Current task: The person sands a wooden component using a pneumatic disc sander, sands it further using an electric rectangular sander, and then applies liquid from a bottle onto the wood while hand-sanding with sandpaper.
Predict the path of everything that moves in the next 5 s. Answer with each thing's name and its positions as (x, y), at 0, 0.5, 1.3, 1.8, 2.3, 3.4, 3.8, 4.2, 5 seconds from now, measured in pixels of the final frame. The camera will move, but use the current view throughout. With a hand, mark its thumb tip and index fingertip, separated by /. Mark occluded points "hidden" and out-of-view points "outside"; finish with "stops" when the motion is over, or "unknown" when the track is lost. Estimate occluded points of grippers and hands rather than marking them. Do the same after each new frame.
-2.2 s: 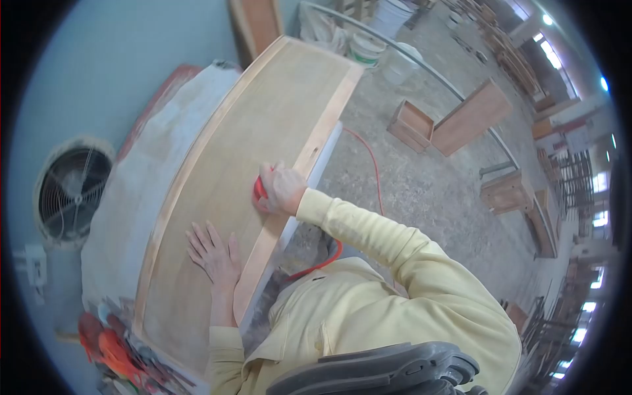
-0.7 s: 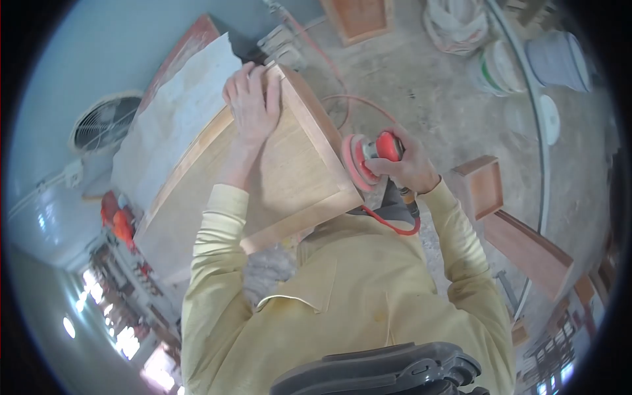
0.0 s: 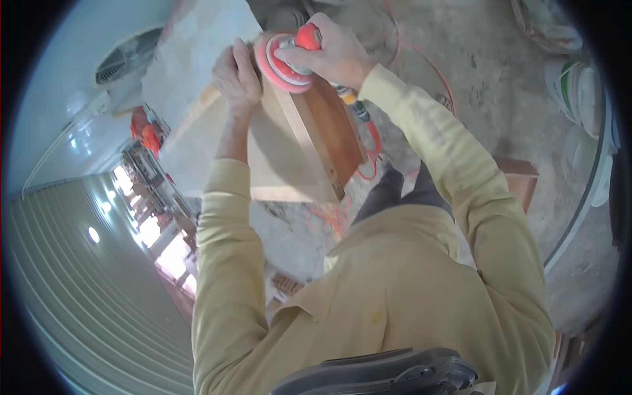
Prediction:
long wooden framed component: (257, 143) (265, 124) (287, 125) (265, 142) (216, 175) (204, 172) (199, 172) (192, 180) (197, 160)
red pneumatic disc sander: (291, 54) (331, 114) (372, 144) (372, 143) (305, 205) (205, 190) (192, 194) (197, 179) (198, 214)
left hand: (242, 45)/(248, 57) (274, 43)/(258, 40) (269, 44)/(255, 37) (274, 50)/(255, 32) (250, 203)/(238, 188) (219, 201)/(228, 194) (203, 195)/(214, 183) (201, 198)/(209, 192) (171, 139)/(176, 133)
right hand: (283, 58)/(310, 42) (322, 128)/(341, 97) (367, 147)/(381, 136) (366, 148)/(378, 133) (300, 209)/(311, 196) (206, 193)/(197, 182) (194, 196)/(187, 188) (200, 181)/(187, 171) (198, 219)/(199, 209)

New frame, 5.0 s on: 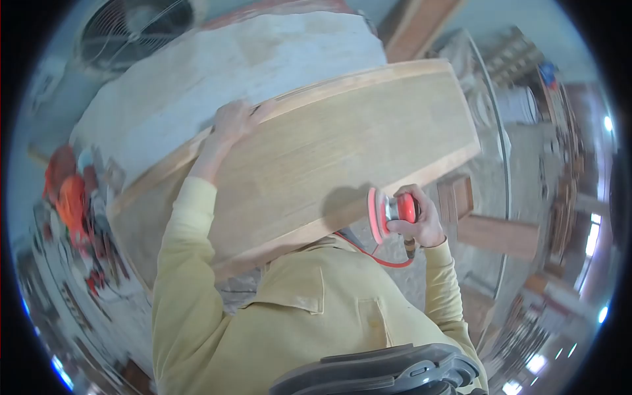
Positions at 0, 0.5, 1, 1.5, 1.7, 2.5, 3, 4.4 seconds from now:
long wooden framed component: (301, 163) (329, 151) (358, 126) (341, 129) (337, 164) (282, 228) (237, 217) (111, 316)
red pneumatic disc sander: (392, 210) (371, 242) (361, 222) (372, 223) (372, 216) (365, 239) (319, 248) (91, 312)
left hand: (272, 106)/(249, 117) (266, 103)/(243, 114) (258, 109)/(235, 115) (281, 178)/(252, 183) (312, 225)/(285, 234) (179, 258)/(148, 249) (154, 227)/(130, 226) (111, 317)/(112, 301)
right hand: (389, 226)/(396, 198) (377, 239)/(369, 213) (372, 214)/(354, 203) (375, 229)/(366, 209) (375, 228)/(368, 205) (363, 243)/(359, 216) (314, 252)/(317, 228) (95, 319)/(84, 302)

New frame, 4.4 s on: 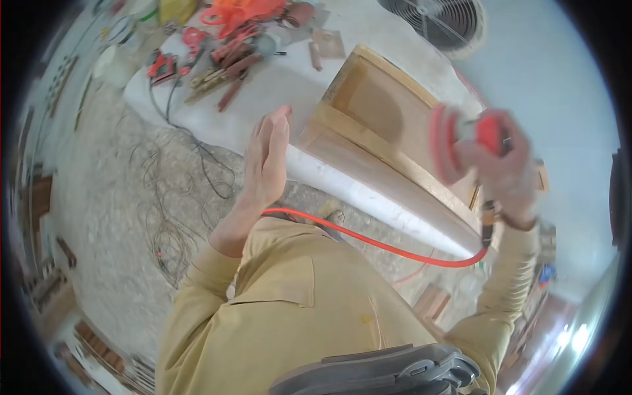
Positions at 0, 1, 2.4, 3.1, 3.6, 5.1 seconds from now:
long wooden framed component: (420, 153) (433, 143) (431, 177) stops
red pneumatic disc sander: (472, 138) (422, 179) (453, 215) (492, 241) (506, 259) (527, 283)
left hand: (282, 124)/(294, 116) (325, 118)/(322, 106) (203, 257)/(204, 266) (231, 231)/(229, 239) (337, 227)/(326, 229) (514, 275)/(522, 267)
right hand: (468, 145)/(477, 124) (408, 175)/(443, 178) (444, 217)/(472, 206) (491, 237)/(500, 248) (504, 257)/(512, 261) (525, 282)/(531, 284)

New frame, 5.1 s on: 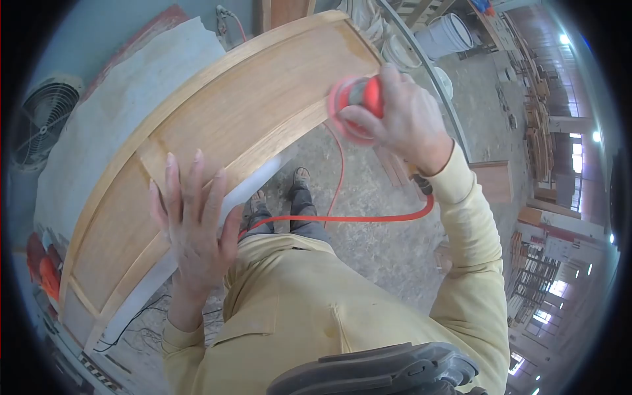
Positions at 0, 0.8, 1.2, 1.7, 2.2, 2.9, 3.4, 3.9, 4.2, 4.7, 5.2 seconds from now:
long wooden framed component: (193, 153) (204, 133) (146, 181) (172, 166) (154, 179) (102, 259) (114, 243) (89, 291) (84, 299) (80, 308) (80, 313)
red pneumatic disc sander: (359, 104) (358, 10) (267, 32) (289, 32) (322, 16) (81, 197) (174, 228) (111, 168) (65, 257) (89, 335) (60, 297)
left hand: (231, 208)/(220, 174) (285, 128)/(259, 102) (279, 151)/(246, 117) (139, 174)/(125, 144) (150, 174)/(126, 149) (86, 290)/(69, 277) (85, 285)/(68, 276) (85, 323)/(75, 320) (72, 323)/(59, 315) (74, 325)/(62, 313) (78, 351)/(72, 346)
right hand: (348, 114)/(382, 86) (349, 8)/outside (255, 36)/(278, 6) (280, 33)/(308, 7) (304, 14)/outside (79, 206)/(76, 167) (169, 240)/(173, 196) (99, 177)/(109, 137) (62, 261)/(53, 240) (96, 341)/(77, 322) (60, 300)/(50, 287)

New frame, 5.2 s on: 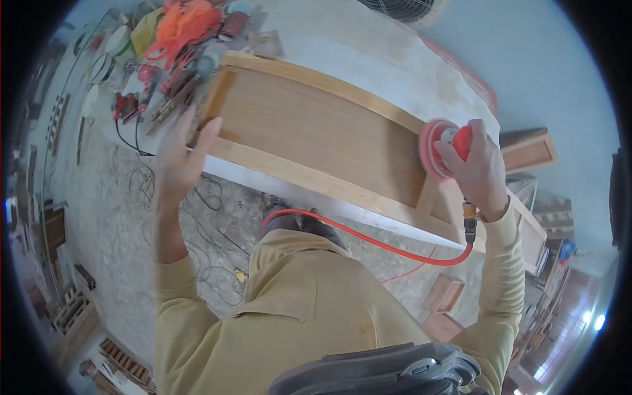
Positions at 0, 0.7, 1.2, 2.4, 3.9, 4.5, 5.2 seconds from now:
long wooden framed component: (380, 158) (330, 136) (317, 144) (319, 137) stops
red pneumatic disc sander: (447, 146) (245, 62) (217, 73) (135, 174) (199, 83) stops
red and black electric rectangular sander: (125, 106) (125, 106) (125, 106) (125, 106) (113, 101) (79, 119) (141, 103)
left hand: (211, 122)/(201, 100) (186, 122)/(206, 105) (188, 127)/(210, 112) (179, 199)/(186, 188) (113, 103)/(111, 112) (86, 132)/(90, 135) (202, 225)/(188, 167)
right hand: (441, 143)/(467, 136) (230, 67)/(259, 41) (206, 79)/(230, 51) (135, 189)/(127, 140) (190, 83)/(208, 75) (76, 119)/(93, 81) (81, 146)/(78, 99)

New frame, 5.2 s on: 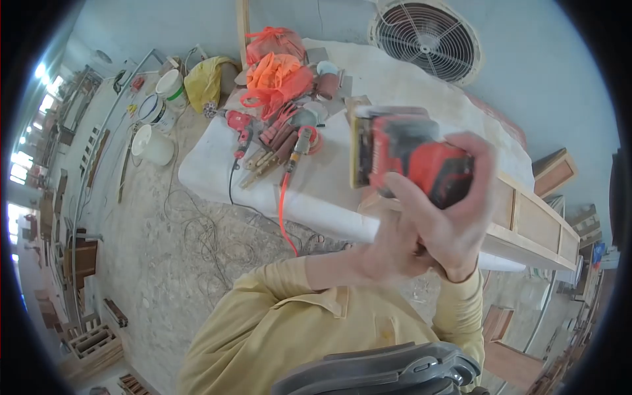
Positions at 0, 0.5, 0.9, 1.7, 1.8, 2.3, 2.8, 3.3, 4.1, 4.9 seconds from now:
long wooden framed component: (499, 217) (499, 217) (499, 217) (441, 193) (438, 191) (441, 193) (440, 195) (439, 188) (453, 196) (455, 205)
red and black electric rectangular sander: (410, 156) (433, 157) (469, 180) (437, 166) (435, 176) (447, 172) (442, 176) (466, 186) (501, 194) (512, 205)
left hand: (434, 256)/(437, 213) (441, 236)/(436, 196) (400, 296)/(421, 273) (404, 110)/(411, 141) (400, 109)/(407, 139) (401, 111)/(404, 139) (402, 110)/(404, 136) (399, 109)/(401, 134) (401, 116)/(400, 136) (397, 122)/(395, 132)
right hand: (401, 179)/(450, 141) (425, 154)/(471, 143) (474, 168)/(487, 161) (426, 133)/(446, 127) (426, 141)/(446, 134) (431, 150)/(452, 140) (431, 150)/(454, 140) (458, 158)/(477, 152) (504, 172)/(513, 171) (517, 194)/(527, 191)

